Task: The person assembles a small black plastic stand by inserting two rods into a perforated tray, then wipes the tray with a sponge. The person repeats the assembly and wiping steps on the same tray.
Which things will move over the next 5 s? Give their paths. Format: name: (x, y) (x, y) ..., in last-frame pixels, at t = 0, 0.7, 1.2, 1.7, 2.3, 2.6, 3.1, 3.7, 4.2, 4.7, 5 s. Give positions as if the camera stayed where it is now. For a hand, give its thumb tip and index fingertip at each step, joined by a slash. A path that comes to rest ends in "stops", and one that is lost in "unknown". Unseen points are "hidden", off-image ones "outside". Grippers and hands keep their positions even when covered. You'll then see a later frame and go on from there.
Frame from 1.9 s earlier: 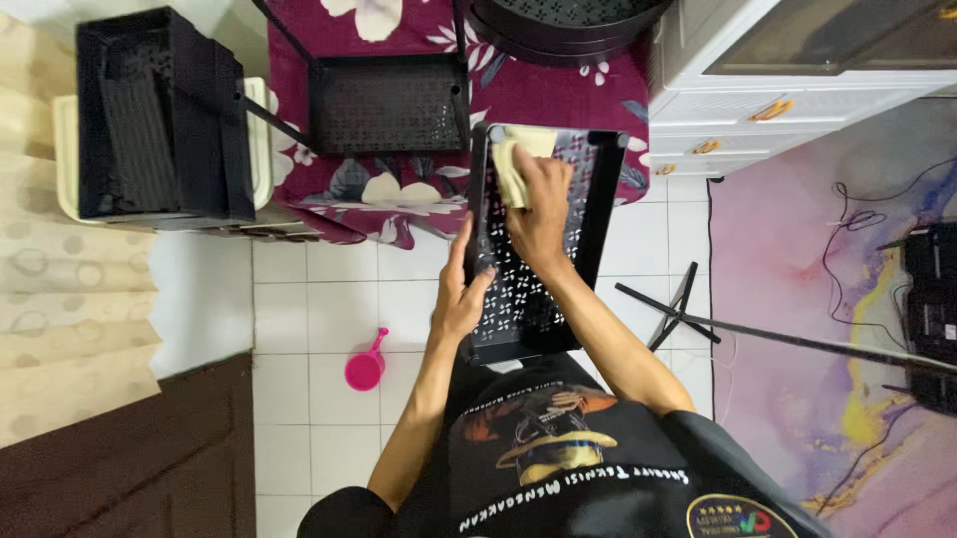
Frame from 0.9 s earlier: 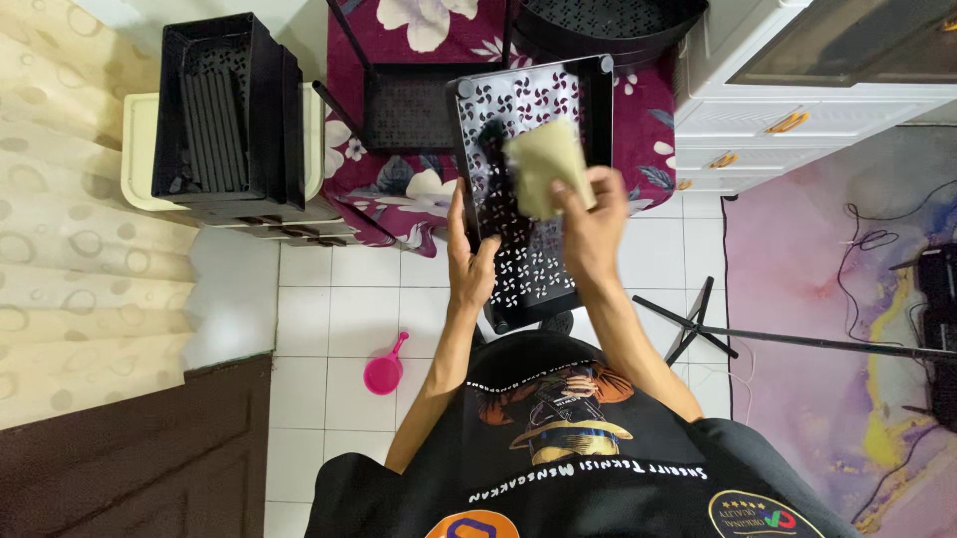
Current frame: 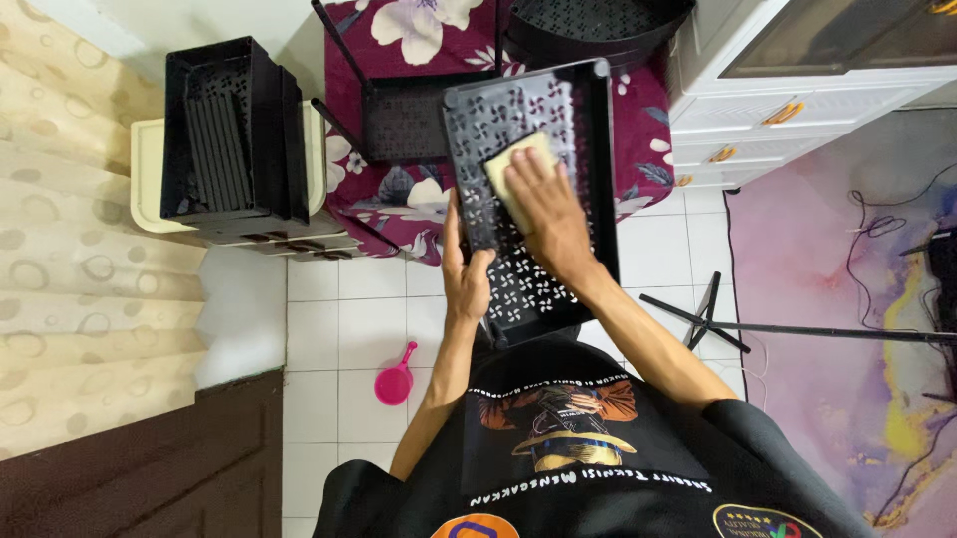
black perforated plastic tray: (531, 202) (540, 212) (541, 219) (551, 233) (551, 229) (537, 237) (517, 227) (523, 209) (488, 181) (553, 200) (533, 200)
pale yellow sponge cloth: (520, 176) (566, 137) (555, 135) (533, 157) (531, 120) (578, 123) (583, 117) (550, 123) (534, 207) (539, 125) (552, 142)
left hand: (486, 252)/(456, 194) (500, 237)/(477, 197) (493, 243)/(471, 202) (503, 252)/(483, 211) (502, 249)/(481, 208) (492, 252)/(471, 212) (469, 248)/(447, 210) (482, 231)/(459, 193) (458, 218)/(428, 181) (505, 230)/(482, 188) (487, 225)/(465, 185)
right hand: (531, 209)/(512, 170) (569, 183)/(555, 120) (571, 171)/(545, 116) (533, 180)/(524, 142) (546, 155)/(516, 112) (580, 159)/(562, 94) (592, 152)/(577, 99) (558, 161)/(540, 107) (545, 232)/(530, 190) (542, 159)/(528, 100) (548, 177)/(541, 122)

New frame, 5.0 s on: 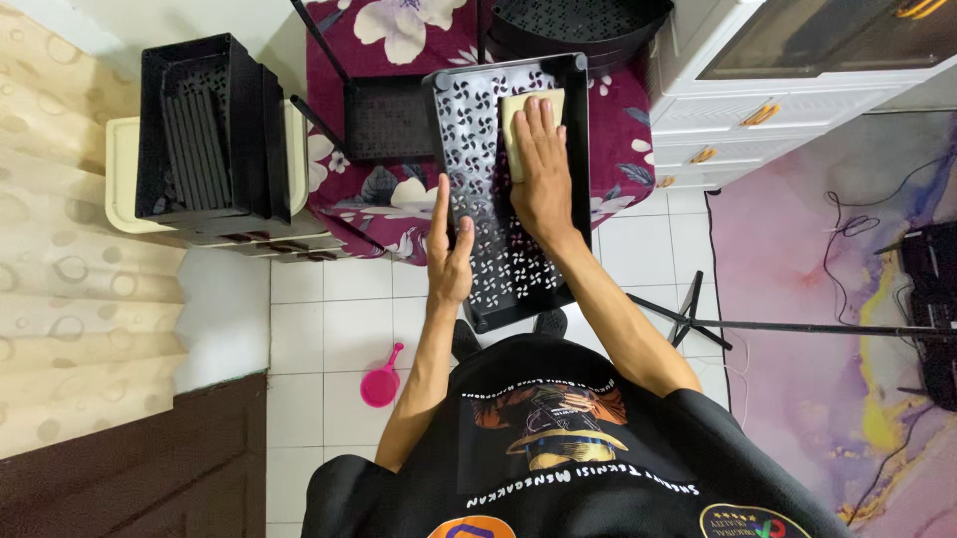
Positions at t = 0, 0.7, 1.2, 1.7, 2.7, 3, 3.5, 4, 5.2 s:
black perforated plastic tray: (513, 190) (497, 175) (434, 148) (445, 138) (503, 159) (464, 141) (483, 176) (458, 146) (486, 178)
pale yellow sponge cloth: (531, 131) (518, 94) (523, 224) (494, 237) (503, 127) (494, 232) (549, 83) (537, 235) (529, 169)
left hand: (467, 217)/(445, 177) (448, 209)/(422, 169) (405, 197)/(372, 163) (401, 173)/(361, 141) (456, 192)/(430, 155) (425, 179)/(393, 146) (451, 200)/(430, 160) (424, 178)/(398, 143) (442, 209)/(418, 178)
right hand: (529, 167)/(519, 111) (530, 138)/(504, 72) (532, 249)/(518, 209) (507, 259)/(481, 237) (509, 155)/(490, 104) (512, 267)/(484, 228) (553, 119)/(530, 72) (536, 265)/(522, 227) (548, 188)/(540, 151)

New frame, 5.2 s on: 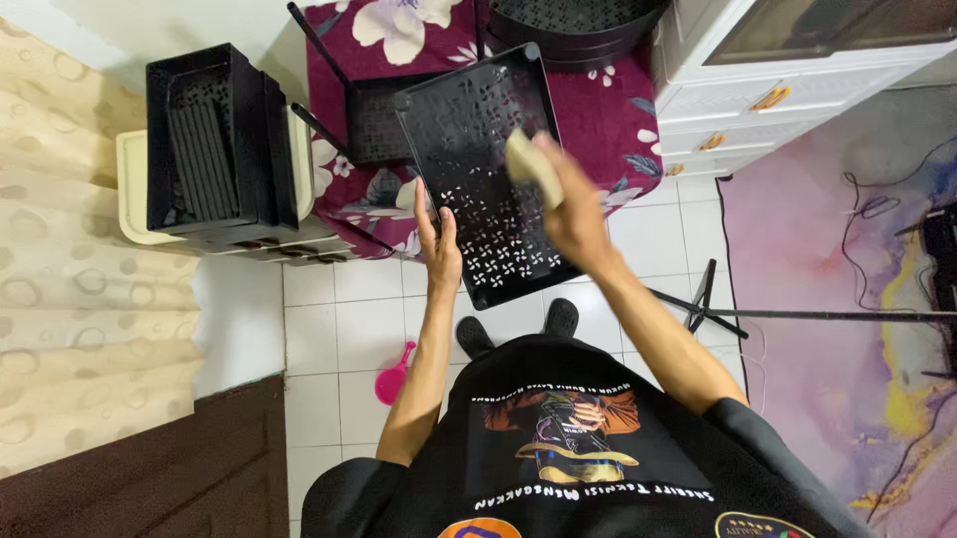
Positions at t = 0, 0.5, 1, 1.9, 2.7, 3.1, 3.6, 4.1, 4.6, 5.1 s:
black perforated plastic tray: (489, 176) (504, 190) (490, 205) (495, 217) (489, 227) (541, 212) (503, 196) (528, 196) (539, 201) (510, 208)
pale yellow sponge cloth: (532, 167) (585, 140) (600, 167) (497, 205) (549, 193) (512, 192) (524, 187) (492, 202) (504, 202) (553, 190)
left hand: (445, 209)/(421, 179) (444, 216)/(435, 177) (448, 219)/(425, 171) (454, 227)/(441, 192) (364, 215)/(394, 195) (431, 208)/(438, 165) (402, 230)/(386, 201) (433, 227)/(417, 199) (457, 225)/(452, 195) (434, 226)/(430, 201)
right hand: (552, 186)/(543, 149) (574, 152)/(587, 116) (600, 185)/(604, 156) (510, 236)/(485, 196) (544, 212)/(546, 175) (527, 212)/(503, 175) (543, 215)/(514, 174) (497, 240)/(480, 197) (509, 235)/(491, 193) (554, 220)/(540, 172)

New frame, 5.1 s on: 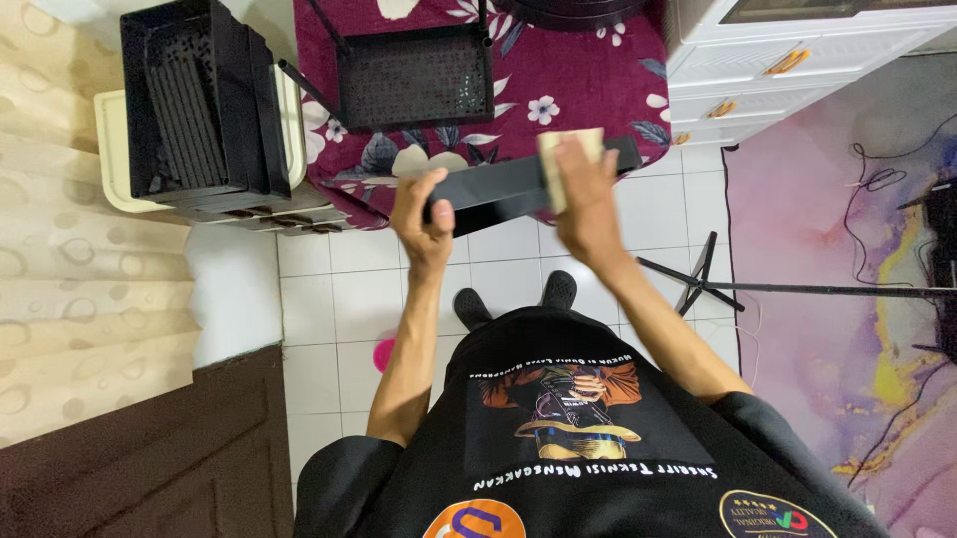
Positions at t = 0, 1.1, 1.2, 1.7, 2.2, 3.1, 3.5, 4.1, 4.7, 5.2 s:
black perforated plastic tray: (526, 182) (515, 196) (512, 196) (553, 189) (490, 189) (516, 185) (492, 193) (531, 210) (495, 183) (575, 180)
pale yellow sponge cloth: (570, 164) (598, 169) (596, 166) (495, 183) (634, 162) (551, 160) (525, 172) (499, 186) (580, 160) (561, 141)
left hand: (447, 201)/(442, 174) (431, 196)/(430, 175) (433, 197)/(431, 175) (459, 199)/(456, 177) (350, 207)/(365, 180) (461, 200)/(459, 141) (432, 202)/(436, 159) (479, 213)/(473, 178) (394, 161)/(415, 146) (426, 169)/(421, 124)
right hand: (570, 196)/(557, 145) (613, 196)/(597, 153) (603, 198)/(587, 151) (508, 225)/(481, 181) (621, 163)/(622, 126) (534, 187)/(542, 132) (547, 196)/(521, 148) (521, 214)/(495, 171) (573, 178)/(586, 130) (567, 152)/(556, 120)

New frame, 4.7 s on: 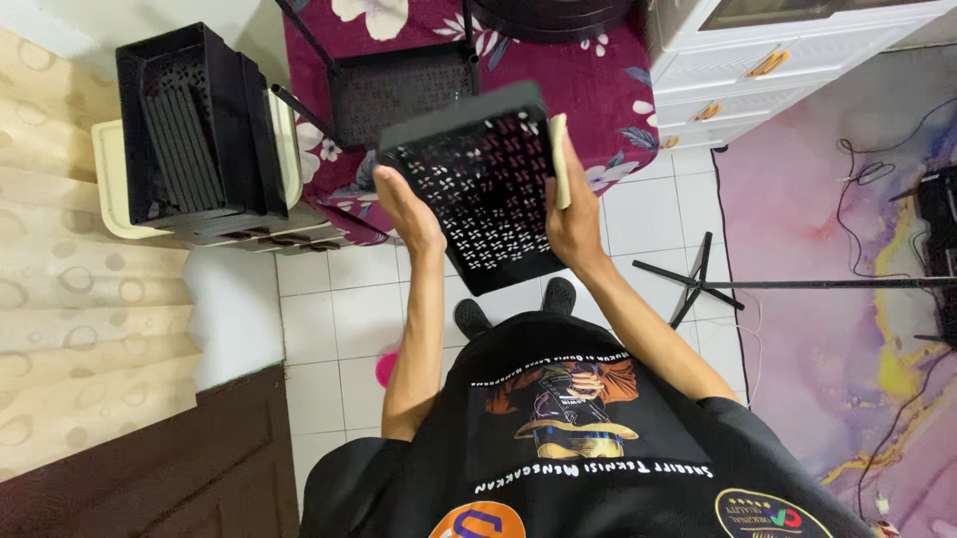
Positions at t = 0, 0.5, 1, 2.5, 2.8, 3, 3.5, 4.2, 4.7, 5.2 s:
black perforated plastic tray: (478, 187) (555, 180) (494, 170) (548, 181) (557, 138) (556, 128) (545, 137) (499, 163) (433, 156) (502, 176)
pale yellow sponge cloth: (559, 160) (539, 142) (551, 135) (584, 103) (502, 150) (474, 200) (605, 133) (555, 141) (537, 194) (488, 138)
left hand: (379, 170)/(400, 155) (410, 176)/(404, 133) (410, 209)/(384, 183) (442, 202)/(458, 207) (443, 195)/(459, 194) (435, 190)/(456, 195) (427, 208)/(444, 198) (412, 136)/(402, 113) (353, 158)/(334, 141) (427, 169)/(403, 142)
right hand: (554, 178)/(563, 130) (546, 153)/(533, 122) (563, 169)/(544, 128) (580, 117)/(605, 80) (510, 184)/(501, 134) (495, 229)/(462, 192) (592, 156)/(593, 119) (564, 173)/(551, 138) (555, 208)/(539, 177) (509, 165)/(487, 130)

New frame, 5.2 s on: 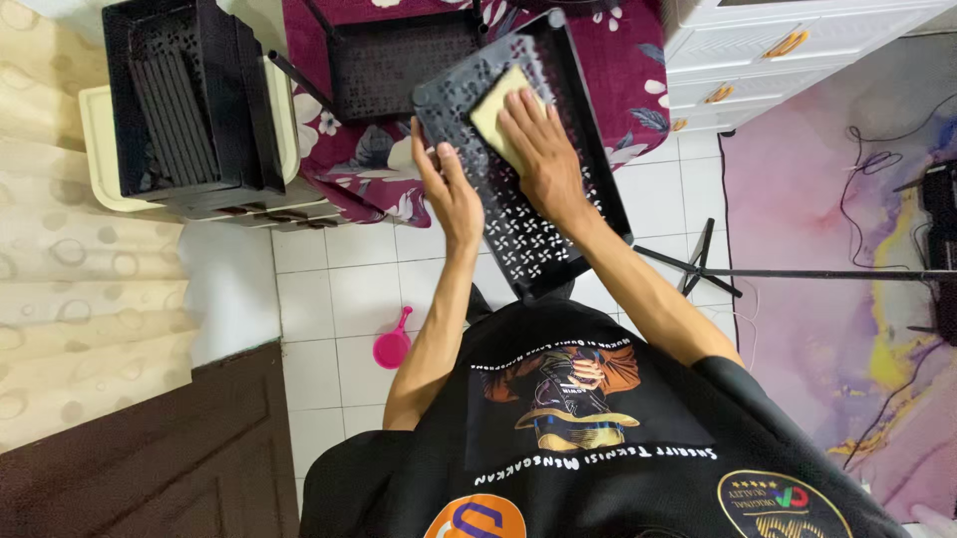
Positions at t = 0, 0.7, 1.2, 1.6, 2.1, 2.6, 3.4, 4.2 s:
black perforated plastic tray: (520, 157) (482, 119) (490, 165) (478, 177) (508, 153) (480, 141) (472, 121) (480, 135)
pale yellow sponge cloth: (505, 117) (583, 150) (556, 108) (510, 86) (479, 47) (532, 90) (530, 184) (545, 204)
left hand: (443, 148)/(417, 120) (392, 154)/(369, 142) (438, 151)/(402, 90) (450, 134)/(440, 87) (449, 143)/(414, 105) (429, 128)/(396, 87) (422, 99)/(383, 54) (432, 128)/(400, 90)
right hand: (526, 146)/(506, 108) (584, 172)/(586, 144) (570, 115)/(556, 100) (541, 103)/(514, 74) (498, 91)/(470, 45) (533, 127)/(521, 89) (557, 199)/(535, 165) (550, 230)/(534, 199)

